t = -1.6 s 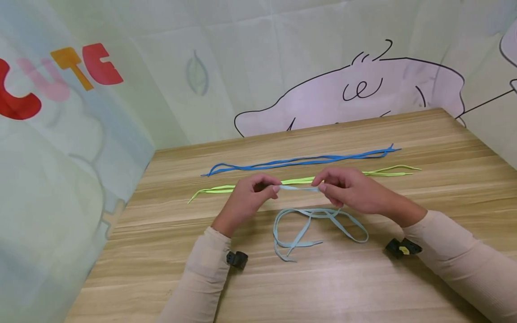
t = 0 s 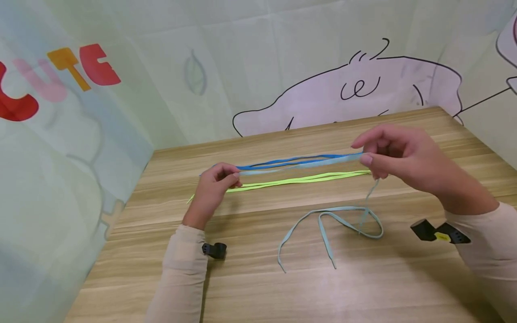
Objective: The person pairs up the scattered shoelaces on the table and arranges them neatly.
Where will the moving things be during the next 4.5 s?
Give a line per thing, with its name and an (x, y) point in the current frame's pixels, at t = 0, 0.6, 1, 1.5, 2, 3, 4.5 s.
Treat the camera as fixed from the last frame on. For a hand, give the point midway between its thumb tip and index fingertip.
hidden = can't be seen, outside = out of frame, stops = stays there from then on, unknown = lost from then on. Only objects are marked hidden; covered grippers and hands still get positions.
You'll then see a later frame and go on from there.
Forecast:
light blue shoelace: (315, 164) (311, 166) (311, 172) (307, 183) (305, 196) (305, 204) (305, 204)
light blue shoelace: (347, 208) (347, 208) (347, 208) (347, 208) (347, 208) (347, 208) (324, 215)
left hand: (231, 174) (227, 176) (225, 182) (219, 191) (216, 200) (210, 207) (255, 218)
right hand: (348, 155) (358, 153) (363, 159) (366, 168) (369, 183) (376, 187) (330, 220)

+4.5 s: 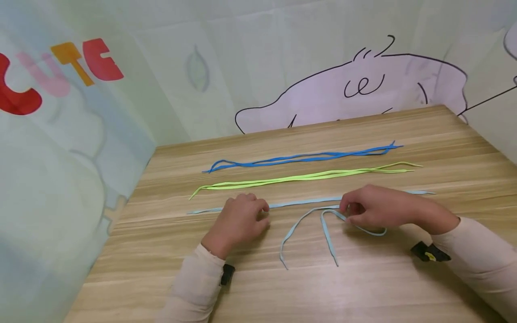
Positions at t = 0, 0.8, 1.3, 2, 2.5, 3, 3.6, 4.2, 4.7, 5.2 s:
light blue shoelace: (333, 209) (334, 210) (334, 209) (331, 212) (328, 209) (331, 209) (324, 209) (307, 203) (304, 194) (304, 178)
left hand: (258, 215) (279, 241) (277, 238) (270, 234) (267, 223) (258, 205) (241, 199) (227, 193) (218, 192) (211, 193)
right hand: (333, 218) (334, 225) (336, 225) (337, 220) (340, 220) (343, 201) (346, 187) (351, 178) (360, 171) (374, 163)

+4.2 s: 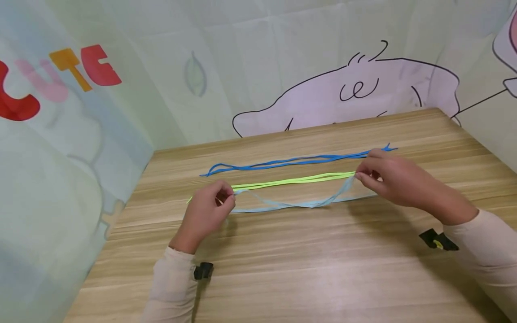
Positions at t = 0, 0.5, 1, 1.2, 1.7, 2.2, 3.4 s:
light blue shoelace: (303, 205) (300, 196) (300, 181) (300, 177) (301, 178) (300, 181) (300, 193)
left hand: (224, 196) (215, 195) (208, 196) (207, 197) (204, 198) (203, 198) (200, 201)
right hand: (347, 180) (355, 173) (368, 165) (372, 163) (371, 165) (372, 169) (372, 186)

